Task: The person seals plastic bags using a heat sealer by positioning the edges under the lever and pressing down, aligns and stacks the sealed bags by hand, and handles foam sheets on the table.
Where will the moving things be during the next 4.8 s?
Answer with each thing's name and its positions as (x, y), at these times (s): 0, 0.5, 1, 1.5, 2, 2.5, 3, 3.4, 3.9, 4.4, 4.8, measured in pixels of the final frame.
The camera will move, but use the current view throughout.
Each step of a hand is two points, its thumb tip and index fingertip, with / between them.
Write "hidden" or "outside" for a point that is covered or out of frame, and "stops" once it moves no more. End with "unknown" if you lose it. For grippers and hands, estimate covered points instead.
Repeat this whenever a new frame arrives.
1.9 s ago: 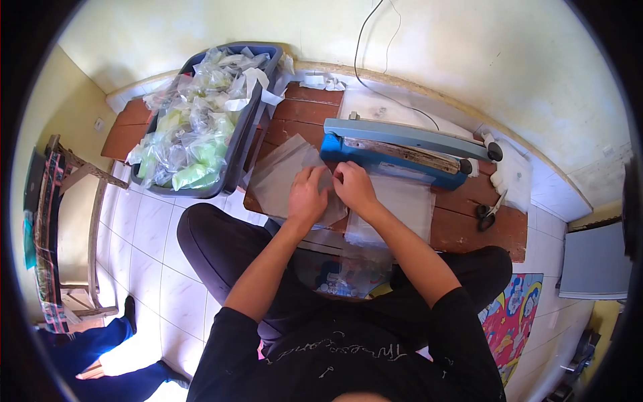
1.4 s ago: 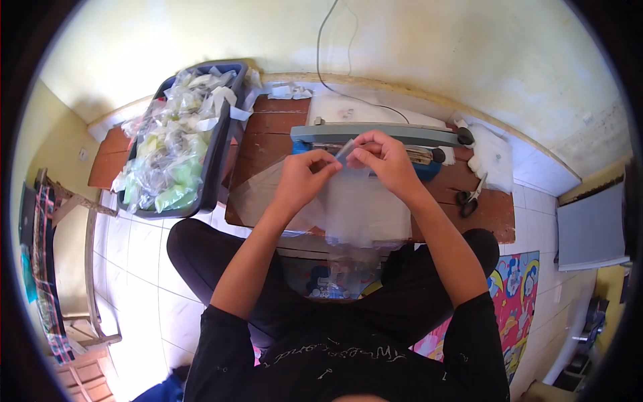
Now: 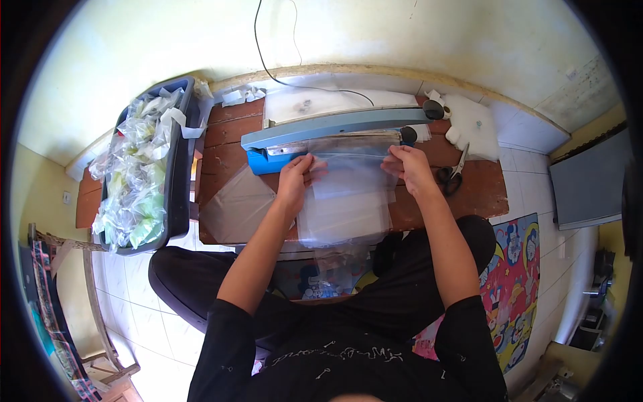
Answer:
clear plastic bag: (347, 191) (359, 177) (357, 172) (355, 169) (354, 168) (355, 169) (356, 171) stops
left hand: (308, 154)/(317, 159) (326, 156)/(331, 157) (333, 157)/(337, 157) (331, 152)/(336, 151) (331, 153)/(334, 151) (330, 155)/(334, 152) (329, 155)/(332, 152) (326, 155)/(329, 152) stops
right hand: (392, 147)/(389, 152) (398, 141)/(395, 146) (397, 139)/(392, 144) (400, 145)/(405, 143) (428, 131)/(441, 112) (427, 138)/(436, 115) (427, 140)/(435, 118) stops

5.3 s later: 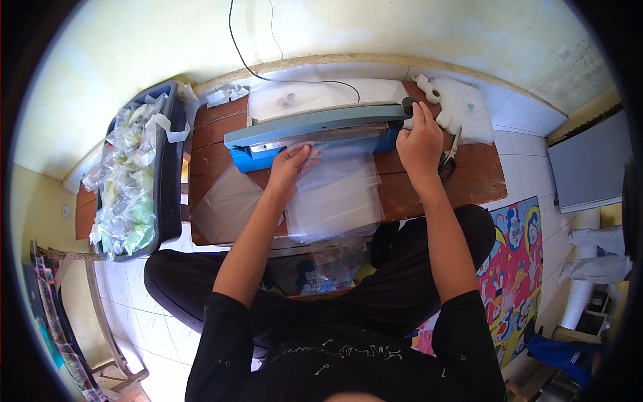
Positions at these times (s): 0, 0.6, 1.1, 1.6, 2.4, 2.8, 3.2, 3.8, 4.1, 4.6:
clear plastic bag: (337, 163) (336, 163) (336, 163) (336, 162) (335, 162) (335, 162) (334, 161) (332, 161) (332, 161) (325, 176)
left hand: (307, 147)/(312, 146) (307, 146)/(312, 145) (307, 146)/(312, 145) (307, 146)/(312, 146) (306, 145)/(313, 146) (306, 145)/(312, 145) (306, 146)/(312, 145) (305, 145)/(311, 143) (307, 146)/(310, 140) (292, 165)/(292, 145)
right hand: (411, 128)/(418, 104) (410, 129)/(418, 105) (410, 129)/(418, 104) (410, 129)/(418, 104) (410, 130)/(418, 105) (411, 128)/(420, 102) (407, 124)/(414, 115) (372, 139)/(373, 142) (377, 142)/(378, 145) (370, 161)/(375, 166)

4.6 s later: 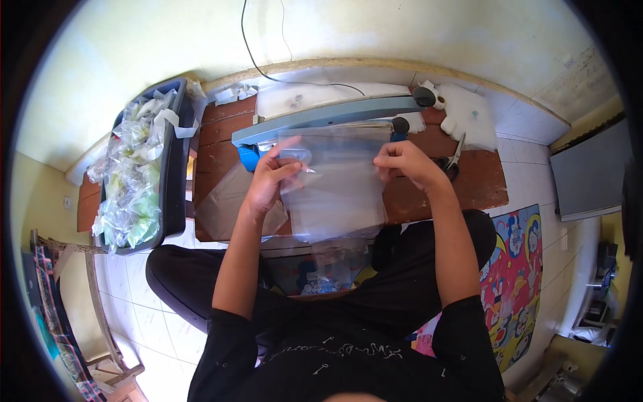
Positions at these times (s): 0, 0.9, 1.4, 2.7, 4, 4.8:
clear plastic bag: (332, 176) (335, 193) (330, 191) (338, 189) (326, 191) (326, 191)
clear plastic bag: (235, 204) (235, 204) (235, 204) (235, 204) (234, 206) (250, 216)
left hand: (299, 164)/(301, 144) (306, 193)/(304, 185) (303, 189)/(300, 183) (323, 207)/(331, 205) (270, 207)/(266, 194) (267, 204)/(261, 180)
right hand: (376, 163)/(380, 168) (369, 181)/(376, 174) (355, 189)/(357, 182) (362, 168)/(368, 161) (284, 195)/(287, 186) (271, 205)/(265, 194)

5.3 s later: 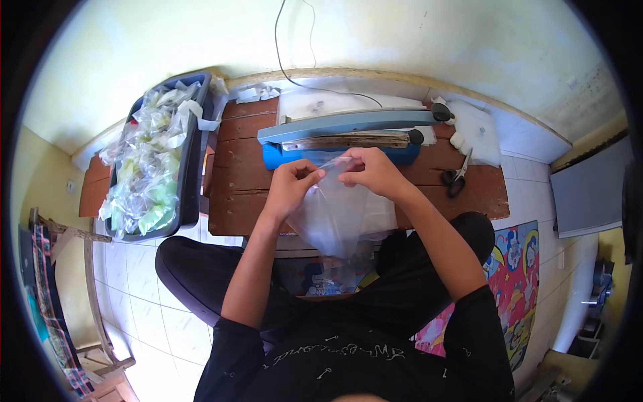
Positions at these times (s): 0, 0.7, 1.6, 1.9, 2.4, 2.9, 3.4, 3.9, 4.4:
clear plastic bag: (329, 206) (341, 206) (341, 210) (355, 195) (358, 180) (360, 178) (362, 165) (369, 171) (373, 174)
left hand: (322, 175)/(318, 179) (330, 178)/(331, 179) (335, 182)/(336, 183) (325, 156)/(331, 161) (320, 149)/(326, 150) (323, 150)/(326, 152) (316, 148)/(319, 151) (343, 171)/(343, 173) (348, 197)/(346, 194)
right hand: (342, 177)/(340, 168) (342, 181)/(345, 161) (344, 201)/(350, 185) (366, 186)/(367, 186) (388, 160)/(387, 163) (393, 157)/(393, 163) (391, 154)/(394, 156) (404, 145)/(399, 151) (409, 144)/(403, 151)

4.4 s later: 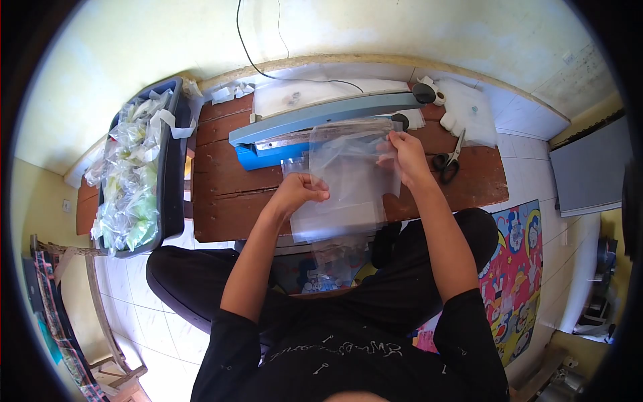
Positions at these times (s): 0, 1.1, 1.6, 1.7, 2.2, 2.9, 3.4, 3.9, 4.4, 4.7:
clear plastic bag: (353, 168) (343, 176) (338, 179) (340, 177) (343, 172) stops
left hand: (328, 194)/(326, 191) (302, 161)/(310, 159) (283, 146)/(299, 148) (289, 143)/(305, 148) (313, 147)/(320, 150) stops
right hand: (392, 130)/(386, 138) (376, 140)/(371, 147) (376, 139)/(370, 147) (381, 137)/(374, 144) (386, 128)/(379, 134) (416, 114)/(421, 113) (416, 121)/(425, 95) (414, 126)/(422, 101) stops

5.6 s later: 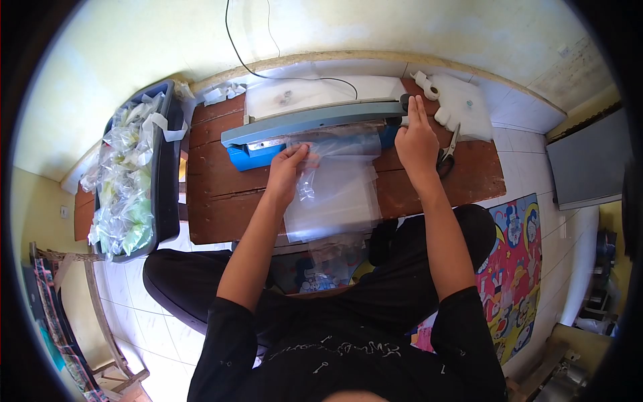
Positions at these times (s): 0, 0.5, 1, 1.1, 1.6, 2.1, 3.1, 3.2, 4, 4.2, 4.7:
clear plastic bag: (333, 169) (333, 168) (333, 167) (334, 166) (333, 166) (329, 177) (326, 173) (326, 174) (338, 193) (340, 195) (337, 199)
left hand: (304, 146)/(310, 145) (304, 146)/(310, 146) (304, 145)/(309, 146) (304, 145)/(309, 146) (305, 147)/(310, 145) (305, 165)/(309, 160) (272, 147)/(275, 141) (271, 145)/(274, 142) (314, 158)/(312, 159) stops
right hand: (408, 128)/(415, 99) (408, 128)/(415, 99) (407, 123)/(418, 93) (410, 120)/(429, 95) (373, 138)/(377, 140) (369, 149)/(371, 147) (365, 154)/(361, 151) (364, 155)/(361, 151) (332, 163)/(331, 153) (328, 162)/(327, 162) (327, 171)/(328, 173)

